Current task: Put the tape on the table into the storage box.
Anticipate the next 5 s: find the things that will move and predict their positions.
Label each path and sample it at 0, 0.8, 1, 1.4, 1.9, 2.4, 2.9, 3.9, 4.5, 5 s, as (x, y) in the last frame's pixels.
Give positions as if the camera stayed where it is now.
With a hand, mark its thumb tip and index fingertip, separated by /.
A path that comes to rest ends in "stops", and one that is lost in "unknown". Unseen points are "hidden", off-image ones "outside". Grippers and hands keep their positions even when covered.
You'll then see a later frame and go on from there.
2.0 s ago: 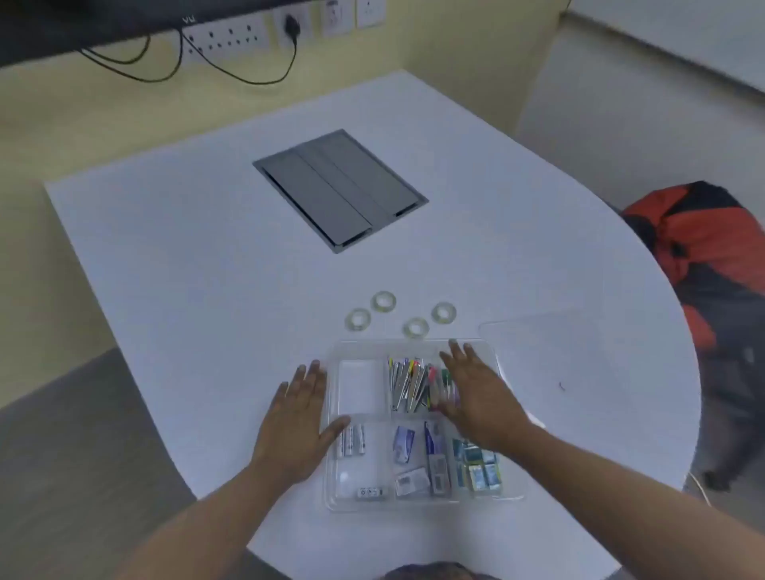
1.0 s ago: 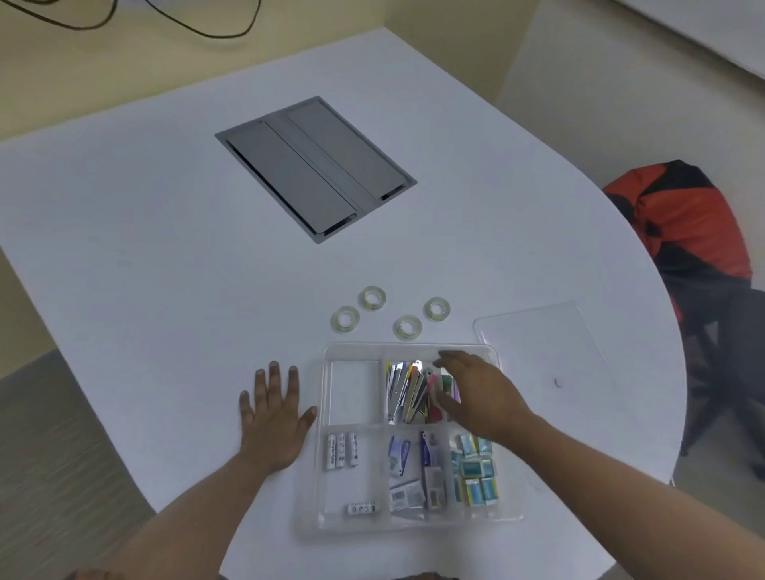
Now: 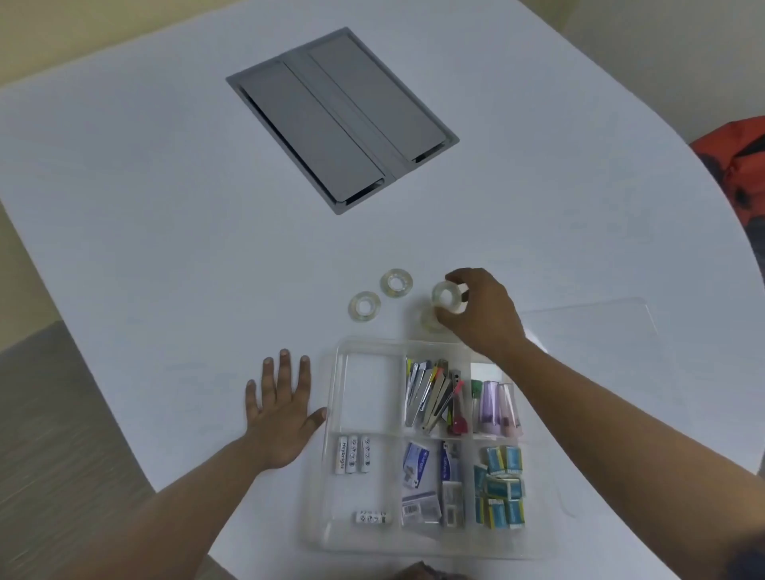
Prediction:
clear tape roll: (447, 295) (378, 403) (378, 405) stops
clear tape roll: (432, 319) (432, 319) (432, 319) (432, 319) (432, 312) (415, 312) (376, 374) (359, 405) stops
clear tape roll: (365, 306) (365, 306) (365, 306) (365, 306) (365, 306) (365, 306) (365, 306) (365, 306) (366, 301) (369, 372)
left hand: (325, 406)/(301, 359) (325, 408)/(301, 359) (325, 408)/(301, 359) (324, 407)/(298, 359) (324, 408)/(300, 359) (324, 408)/(301, 359) (325, 408)/(301, 359) (325, 377)/(312, 346) (378, 312)/(366, 290) (376, 391)/(376, 368)
right hand: (435, 310)/(449, 277) (381, 420)/(387, 397) (375, 409)/(375, 380) (427, 324)/(433, 287) (430, 315)/(437, 293) (411, 326)/(430, 305) (373, 395)/(370, 353) (417, 384)/(440, 331) stops

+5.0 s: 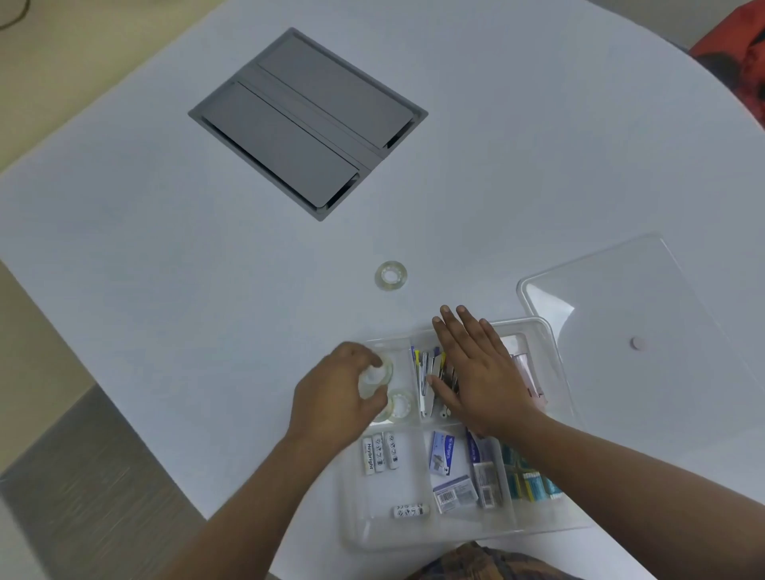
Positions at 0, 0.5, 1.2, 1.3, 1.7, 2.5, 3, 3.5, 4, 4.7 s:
clear tape roll: (391, 275) (391, 275) (396, 275) (396, 274) (394, 297) (395, 384) (392, 381) (371, 369) stops
left hand: (384, 390)/(380, 367) (386, 377)/(372, 355) (401, 294)/(389, 258) (399, 290)/(391, 259) (403, 314)/(391, 300) (357, 383)/(337, 358) (341, 415)/(292, 375) stops
right hand: (432, 371)/(439, 316) (432, 369)/(439, 317) (433, 368)/(440, 316) (433, 368)/(440, 316) (433, 369)/(439, 317) (428, 398)/(416, 377) (402, 401)/(402, 393) (401, 391)/(389, 389) (400, 384)/(389, 379) (369, 400)/(394, 393)

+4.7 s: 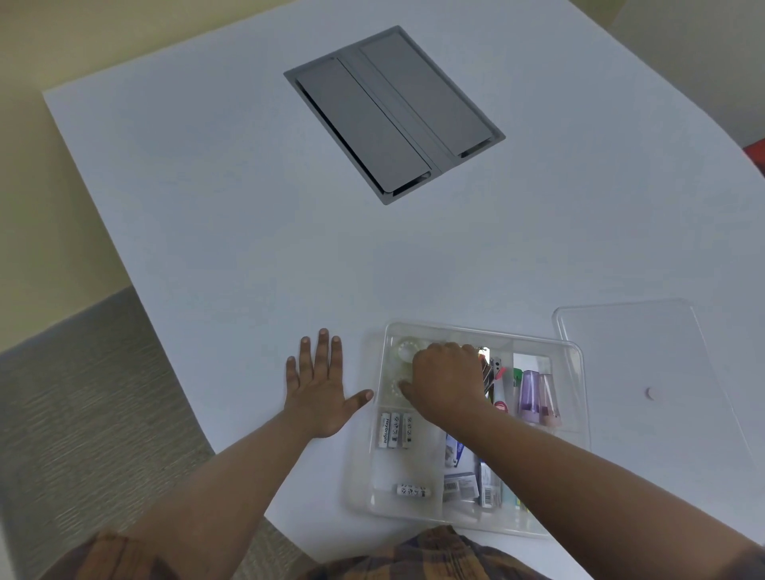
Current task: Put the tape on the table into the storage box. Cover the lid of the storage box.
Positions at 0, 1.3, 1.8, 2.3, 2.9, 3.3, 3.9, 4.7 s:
clear plastic box lid: (651, 392) (651, 392) (651, 392) (651, 394) (690, 357) (684, 328) (678, 322) (523, 361)
left hand: (371, 388)/(332, 337) (370, 388)/(331, 338) (366, 390)/(331, 341) (439, 396)/(418, 347) (589, 413)/(563, 348) (577, 428)/(553, 366) (576, 433)/(556, 369) (408, 341)/(423, 357)
right hand: (400, 378)/(425, 378) (430, 377)/(442, 378) (585, 432)/(598, 414) (591, 478)/(600, 459) (714, 436)/(719, 440) (682, 412)/(671, 392) (711, 384)/(707, 369) (729, 318)/(727, 300)

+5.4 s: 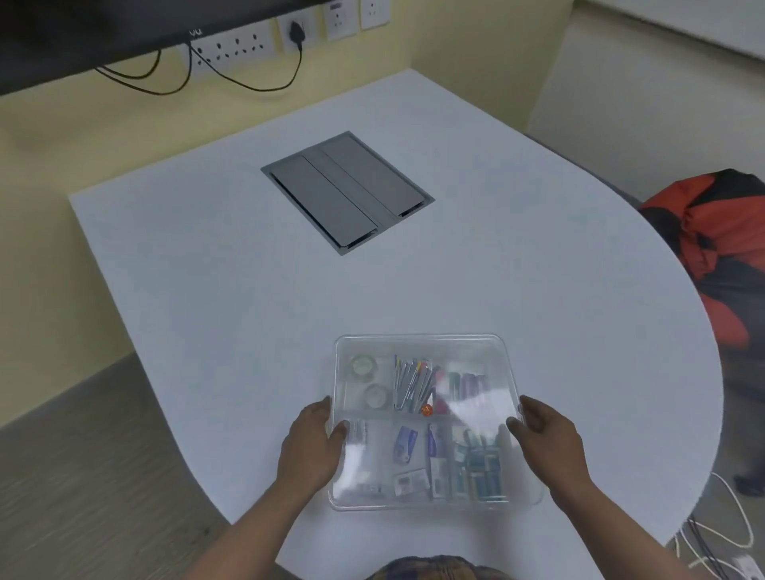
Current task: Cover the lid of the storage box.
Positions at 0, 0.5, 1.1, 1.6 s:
clear plastic box lid: (427, 414) (423, 418) (424, 389) (423, 372)
left hand: (343, 419)/(326, 395) (335, 410)/(344, 413) (347, 409)/(351, 323) (347, 402)/(353, 310)
right hand: (507, 421)/(522, 399) (517, 442)/(504, 443) (488, 407)/(489, 323) (495, 419)/(490, 317)

